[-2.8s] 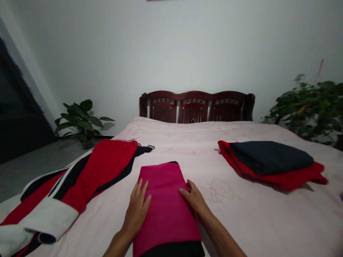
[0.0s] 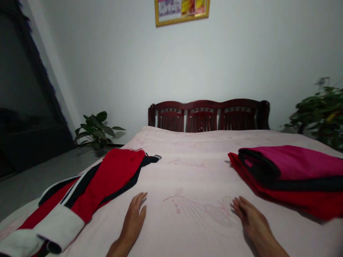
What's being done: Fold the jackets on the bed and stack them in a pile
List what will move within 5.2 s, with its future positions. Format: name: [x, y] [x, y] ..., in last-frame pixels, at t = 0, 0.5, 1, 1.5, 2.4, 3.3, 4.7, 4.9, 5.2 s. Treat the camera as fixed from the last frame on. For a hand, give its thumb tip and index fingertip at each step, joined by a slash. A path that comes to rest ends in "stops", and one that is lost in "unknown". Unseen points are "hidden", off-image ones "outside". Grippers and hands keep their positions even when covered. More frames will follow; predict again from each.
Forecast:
red, navy and white track jacket: [95, 186] [94, 185] [134, 175] [167, 190] [186, 200] [182, 197] stops
left hand: [142, 204]/[145, 193] [92, 204]/[94, 187] [150, 183]/[149, 171] [141, 189]/[134, 177] outside/[201, 233] [120, 190]/[125, 193] [154, 174]/[153, 174] [160, 174]/[164, 172] outside
right hand: [239, 200]/[243, 196] [229, 203]/[228, 198] [228, 203]/[228, 198] [216, 205]/[215, 196] [223, 197]/[225, 193] [249, 205]/[248, 198] [205, 209]/[199, 203] [204, 207]/[199, 201] [198, 216]/[190, 201]

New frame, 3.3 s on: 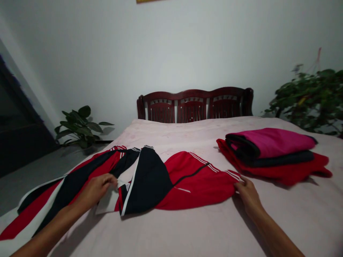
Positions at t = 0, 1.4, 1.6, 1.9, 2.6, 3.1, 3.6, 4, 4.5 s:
red, navy and white track jacket: [174, 184] [173, 184] [173, 184] [172, 185] [172, 188] [174, 177] [171, 178] [172, 175] [176, 175]
left hand: [111, 186]/[117, 187] [146, 165]/[145, 166] [152, 165]/[156, 163] [181, 245]/[193, 242] [144, 180]/[144, 181] [143, 147]/[142, 142] [127, 169]/[130, 159] [126, 177]/[133, 170] [126, 188]/[134, 184]
right hand: [233, 183]/[233, 177] [196, 192]/[190, 187] [195, 190]/[191, 185] [190, 198]/[182, 187] [192, 159]/[195, 157] [210, 153]/[209, 153] [202, 153]/[201, 151] [198, 168]/[196, 170] [196, 210]/[191, 204]

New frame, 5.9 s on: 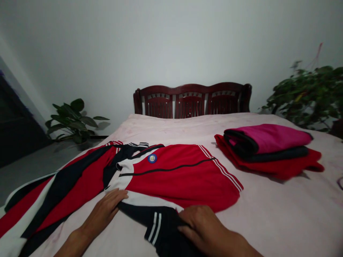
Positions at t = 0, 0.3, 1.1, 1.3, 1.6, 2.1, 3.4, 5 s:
red, navy and white track jacket: [174, 178] [174, 179] [170, 179] [168, 182] [166, 184] [161, 178] [162, 181] [175, 201]
left hand: [117, 204]/[128, 197] [122, 189]/[128, 189] [118, 183]/[122, 185] [114, 189]/[116, 191] [144, 196]/[143, 192] unknown
right hand: [180, 231]/[183, 234] [225, 166]/[224, 166] [221, 193]/[221, 170] [223, 207]/[215, 180] [223, 205]/[213, 199] [202, 174]/[202, 174] [211, 141]/[209, 139] unknown

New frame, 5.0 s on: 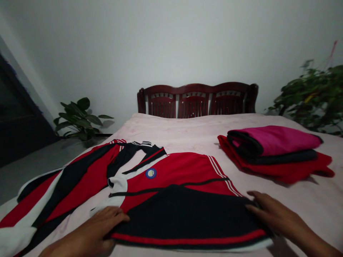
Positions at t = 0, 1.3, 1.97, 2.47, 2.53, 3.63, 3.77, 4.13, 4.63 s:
red, navy and white track jacket: [177, 200] [173, 190] [173, 192] [173, 192] [173, 192] [170, 194] [170, 194] [173, 194] [174, 195]

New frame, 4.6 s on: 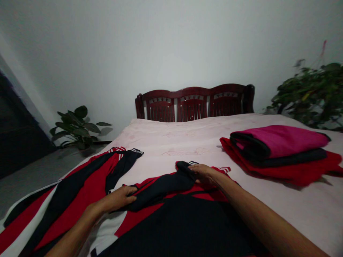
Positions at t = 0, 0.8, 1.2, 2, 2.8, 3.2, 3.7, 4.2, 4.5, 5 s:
red, navy and white track jacket: [180, 207] [176, 211] [177, 210] [182, 210] [183, 217] [181, 216] [186, 215] stops
left hand: [137, 199]/[135, 203] [130, 175]/[134, 175] [127, 184]/[126, 179] [142, 188]/[150, 183] [168, 204]/[166, 199] [160, 204]/[162, 202] [175, 217]/[178, 201] [179, 225]/[181, 205] [178, 224]/[179, 206] [174, 223]/[178, 208]
right hand: [187, 168]/[186, 169] [206, 166]/[202, 160] [207, 179]/[206, 170] [221, 165]/[224, 162] [245, 197]/[248, 201] [236, 188]/[242, 194] [226, 192]/[225, 182] [227, 200]/[224, 188] stops

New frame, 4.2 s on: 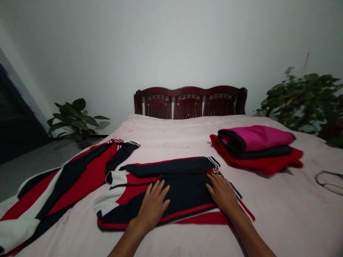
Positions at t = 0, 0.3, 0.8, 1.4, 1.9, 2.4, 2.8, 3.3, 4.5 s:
red, navy and white track jacket: [174, 193] [174, 193] [174, 193] [174, 193] [174, 193] [174, 193] [174, 193] [174, 193] [169, 200]
left hand: [168, 201]/[170, 187] [166, 200]/[169, 187] [164, 199]/[167, 189] [164, 200]/[168, 189] [164, 200]/[168, 189] [164, 200]/[168, 189] [164, 200]/[168, 189] [164, 200]/[168, 189] [156, 187]/[156, 186]
right hand: [208, 183]/[207, 174] [208, 184]/[207, 175] [209, 184]/[207, 175] [208, 184]/[207, 175] [208, 184]/[207, 175] [209, 183]/[207, 176] [208, 184]/[207, 176] [209, 184]/[207, 176] [231, 224]/[226, 217]

